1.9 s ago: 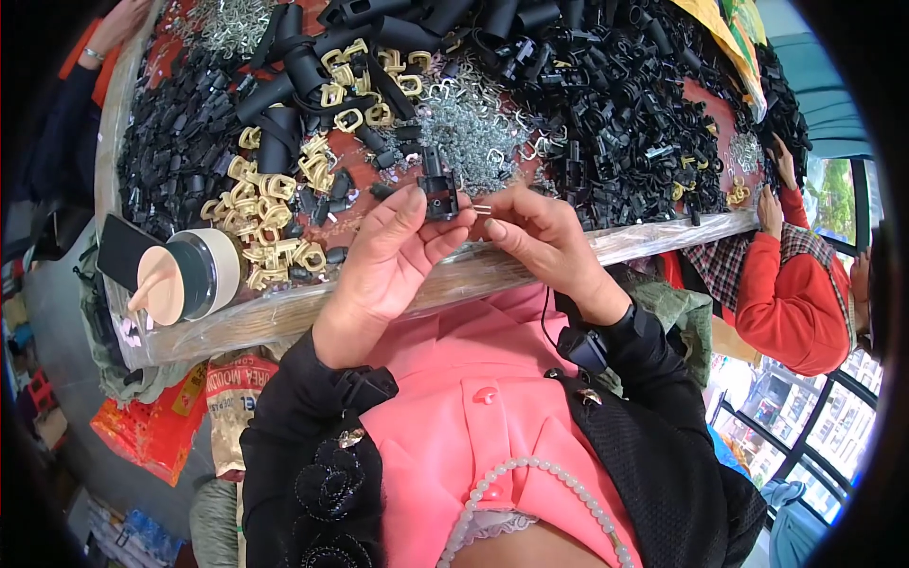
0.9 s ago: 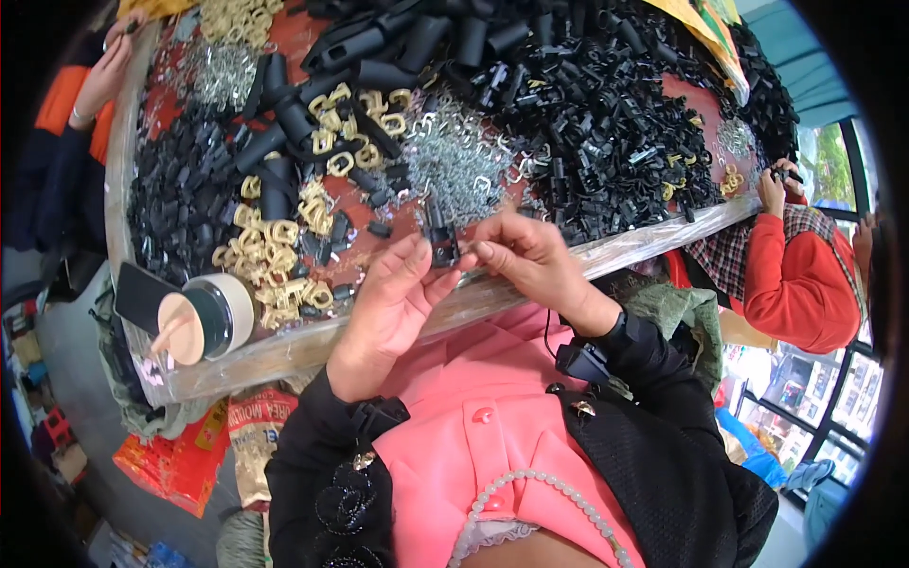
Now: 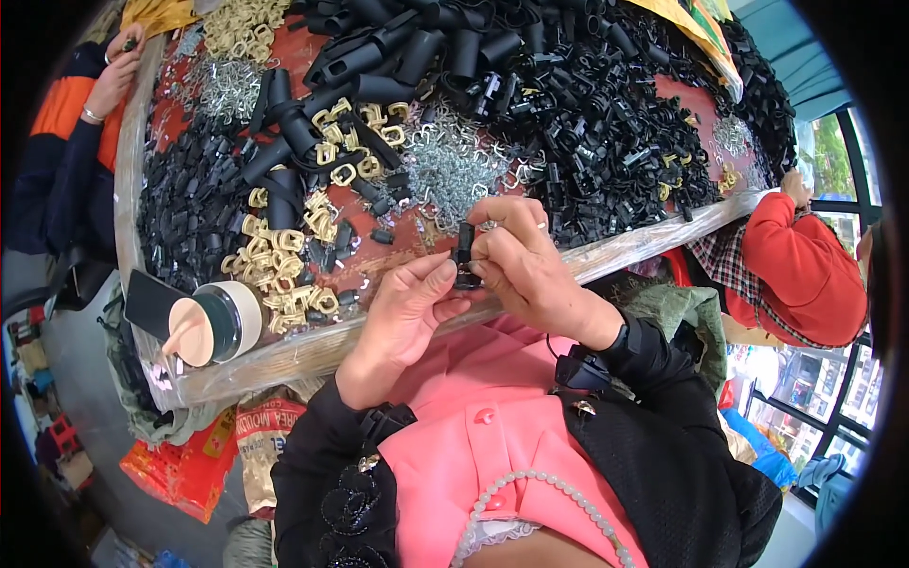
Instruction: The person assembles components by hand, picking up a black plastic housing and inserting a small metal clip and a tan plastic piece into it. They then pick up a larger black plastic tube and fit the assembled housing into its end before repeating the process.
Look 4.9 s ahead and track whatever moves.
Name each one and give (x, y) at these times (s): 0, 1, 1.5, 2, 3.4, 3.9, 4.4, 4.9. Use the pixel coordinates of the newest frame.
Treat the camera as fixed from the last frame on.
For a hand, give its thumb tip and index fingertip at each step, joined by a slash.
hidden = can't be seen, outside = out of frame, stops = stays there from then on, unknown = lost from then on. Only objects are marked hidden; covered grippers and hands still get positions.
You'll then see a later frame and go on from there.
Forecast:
black plastic housing: (464, 264) (347, 305) (390, 274) (461, 262) (463, 226) (473, 232) (456, 231) (436, 212)
tan plastic piece: hidden (317, 203) (403, 270) (464, 271) (468, 240) (468, 241) (449, 241) (431, 229)
small black plastic button: hidden hidden hidden hidden (478, 270) (479, 243) hidden hidden
left hand: (443, 264)/(466, 254) (336, 316)/(350, 293) (377, 285)/(394, 261) (446, 275)/(462, 261) (462, 244)/(464, 227) (461, 243)/(475, 236) (449, 250)/(465, 241) (430, 231)/(433, 213)
right hand: (485, 263)/(488, 255) (339, 232)/(334, 221) (408, 263)/(408, 276) (472, 265)/(471, 265) (486, 270)/(485, 274) (485, 253)/(484, 222) (491, 121)/(498, 104) (464, 92)/(478, 67)

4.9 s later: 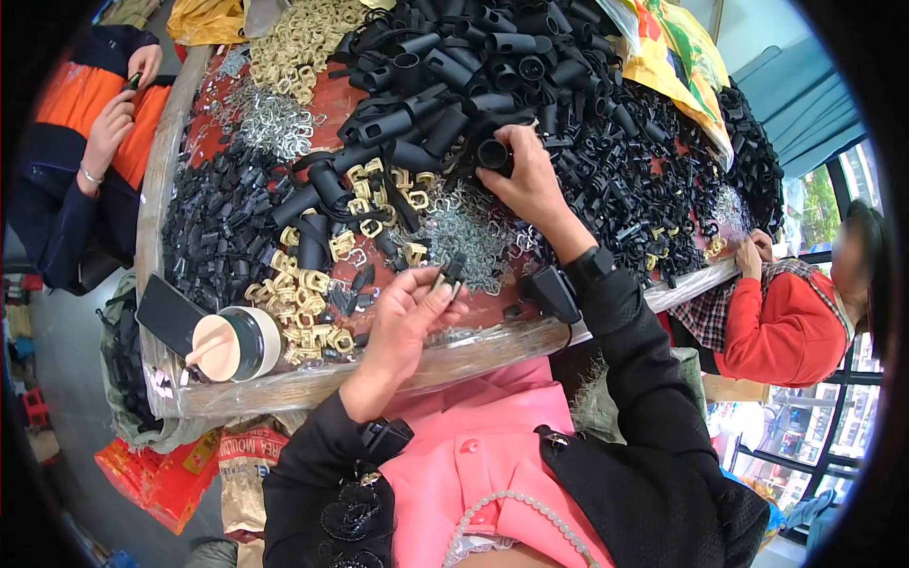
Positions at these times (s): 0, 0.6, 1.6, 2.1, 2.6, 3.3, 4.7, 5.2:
black plastic housing: (452, 271) (459, 285) (464, 320) (463, 310) (476, 309) hidden hidden hidden
tan plastic piece: (446, 285) (445, 285) (464, 316) (458, 313) (472, 312) hidden hidden hidden
large black plastic tube: (493, 155) (508, 280) (493, 330) (494, 333) (499, 326) (505, 355) hidden hidden
black plastic housing: hidden hidden hidden hidden hidden hidden (472, 273) (435, 300)
left hand: (446, 288)/(448, 272) (449, 287)/(448, 271) (472, 320)/(473, 308) (476, 328)/(451, 263) (482, 332)/(459, 274) (498, 281)/(497, 241) (485, 277)/(485, 259) (429, 313)/(429, 298)
right hand: (484, 164)/(498, 143) (507, 299)/(496, 263) (496, 344)/(481, 302) (478, 357)/(480, 273) (499, 376)/(475, 284) (512, 383)/(481, 348) (550, 305)/(548, 297) (521, 306)/(523, 299)

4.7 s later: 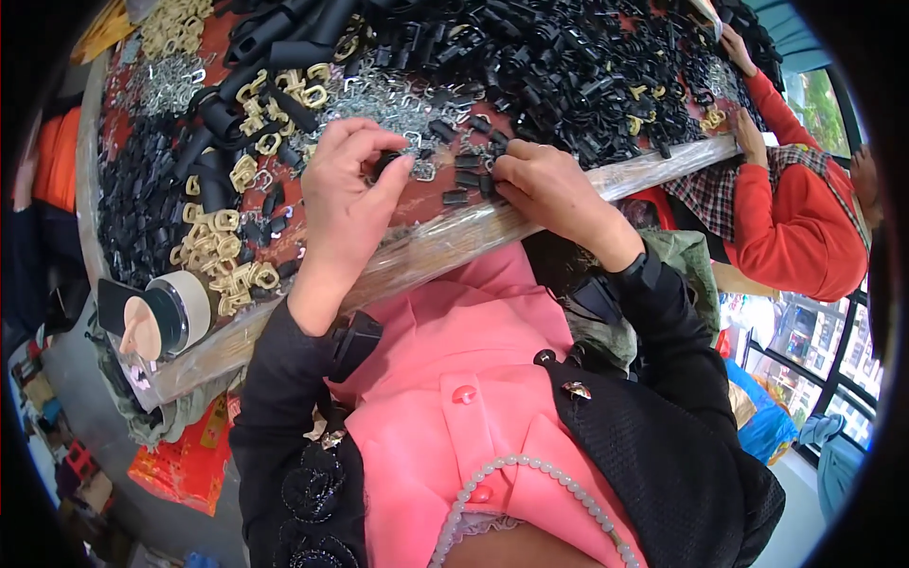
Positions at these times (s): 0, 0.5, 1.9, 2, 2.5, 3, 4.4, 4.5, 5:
black plastic housing: (386, 163) (353, 206) (405, 235) (398, 233) (382, 218) (381, 218) (358, 205) (353, 202) (350, 195)
left hand: (405, 164)/(400, 143) (348, 222)/(346, 205) (413, 237)/(411, 215) (407, 234)/(404, 217) (401, 213)/(392, 205) (413, 217)/(409, 201) (348, 217)/(369, 197) (345, 215)/(364, 195) (337, 212)/(355, 189)
right hand: (507, 186)/(502, 175) (468, 191)/(468, 182) (426, 211)/(430, 219) (421, 208)/(423, 215) (415, 201)/(411, 206) (421, 209)/(421, 221) (382, 156)/(372, 140) (387, 91)/(376, 79) (397, 84)/(402, 89)

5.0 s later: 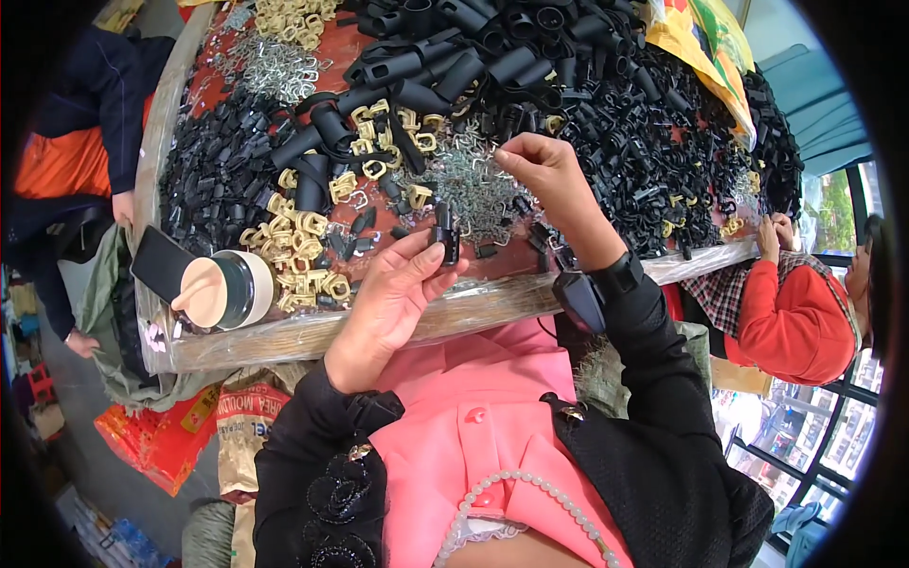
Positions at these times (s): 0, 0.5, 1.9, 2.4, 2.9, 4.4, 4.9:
black plastic housing: (446, 239) (465, 233) (465, 250) (465, 258) (473, 266) (445, 237) (466, 253)
small metal clip: (493, 153) (486, 246) (486, 254) (485, 262) hidden hidden hidden
tan plastic piece: (418, 196) (418, 196) (418, 196) (418, 196) (418, 196) (471, 257) (479, 264)
left hand: (434, 249)/(448, 235) (453, 243)/(468, 225) (446, 258)/(467, 244) (443, 262)/(471, 251) (452, 273)/(471, 261) (429, 248)/(445, 234) (455, 268)/(466, 251)
right hand: (501, 155)/(502, 160) (491, 225)/(491, 237) (497, 257)/(501, 260) (498, 263)/(502, 263) (486, 279)/(494, 273) (480, 245)/(476, 254) (493, 248)/(493, 257)

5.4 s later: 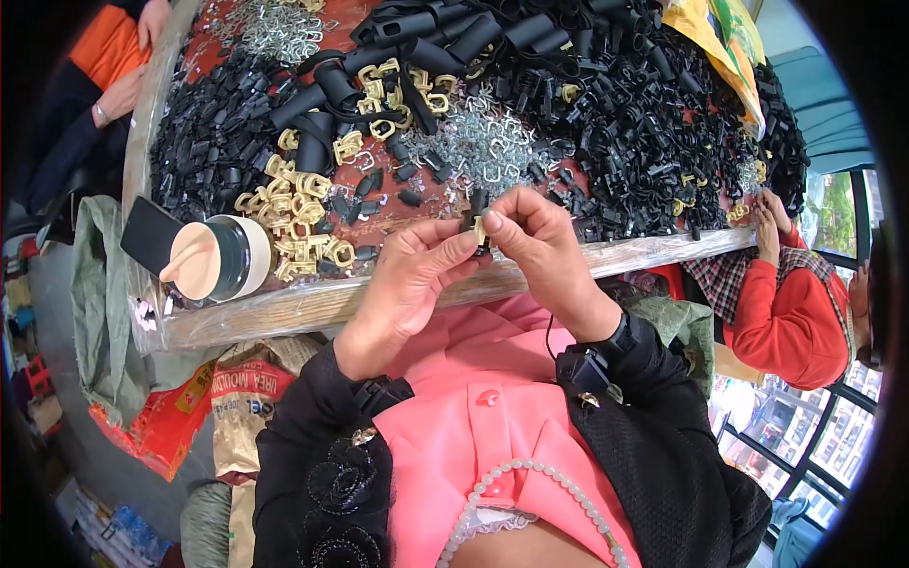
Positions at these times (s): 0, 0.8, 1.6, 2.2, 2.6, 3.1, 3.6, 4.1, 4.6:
black plastic housing: (479, 224) hidden hidden (444, 206) (462, 204) (485, 219) (500, 234) (509, 201) (517, 169)
tan plastic piece: (480, 230) (471, 211) (397, 198) (452, 219) (471, 215) (491, 227) (498, 242) hidden hidden
small black plastic button: hidden hidden hidden (471, 227) (496, 220) (498, 232) hidden hidden hidden
left hand: (462, 236)/(472, 225) (473, 206)/(490, 207) (380, 211)/(395, 188) (423, 221)/(443, 204) (454, 224)/(462, 204) (476, 235)/(479, 214) (491, 250)/(502, 238) (503, 214)/(503, 202) (510, 181)/(509, 170)
right hand: (486, 218)/(490, 226) (559, 184)/(560, 173) (501, 179)/(503, 176) (479, 239)/(481, 226) (507, 223)/(497, 217) (503, 243)/(503, 220) (495, 270)/(507, 242) (531, 52)/(525, 22) (602, 128)/(582, 99)

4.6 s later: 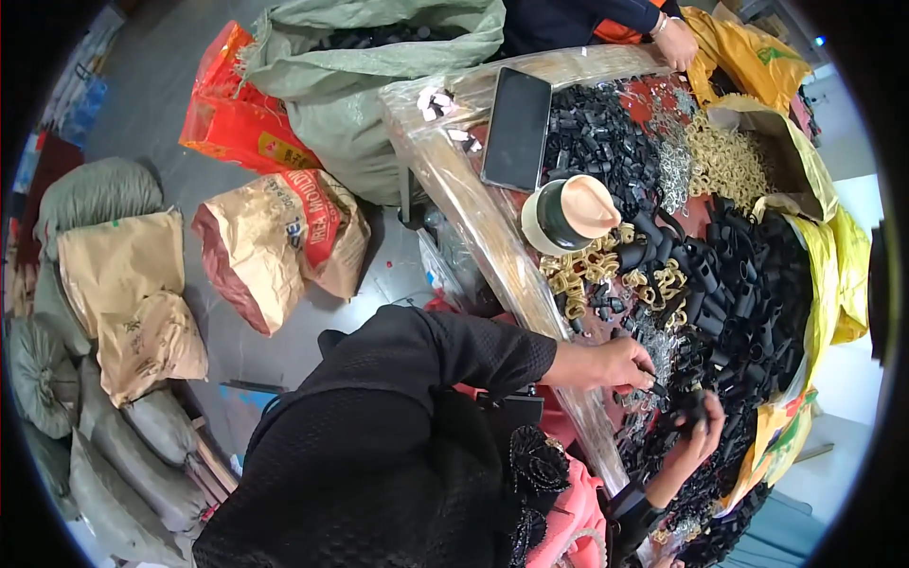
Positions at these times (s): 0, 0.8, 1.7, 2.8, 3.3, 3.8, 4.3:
black plastic housing: (655, 388) (625, 415) (629, 392) (641, 405) hidden hidden hidden
tan plastic piece: hidden (622, 420) (629, 388) hidden hidden hidden hidden
large black plastic tube: (693, 413) (632, 447) (627, 421) (635, 426) (625, 473) hidden hidden
left hand: (648, 388)/(649, 383) (623, 427)/(625, 419) (623, 410)/(635, 371) (642, 409)/(635, 388) (671, 447)/(665, 423) (682, 402)/(692, 392) (692, 374)/(692, 360)
right hand: (703, 417)/(709, 398) (631, 443)/(632, 440) (637, 425)/(638, 406) (653, 444)/(649, 394) (640, 486)/(632, 442) (563, 551)/(577, 550) (634, 431)/(643, 425)

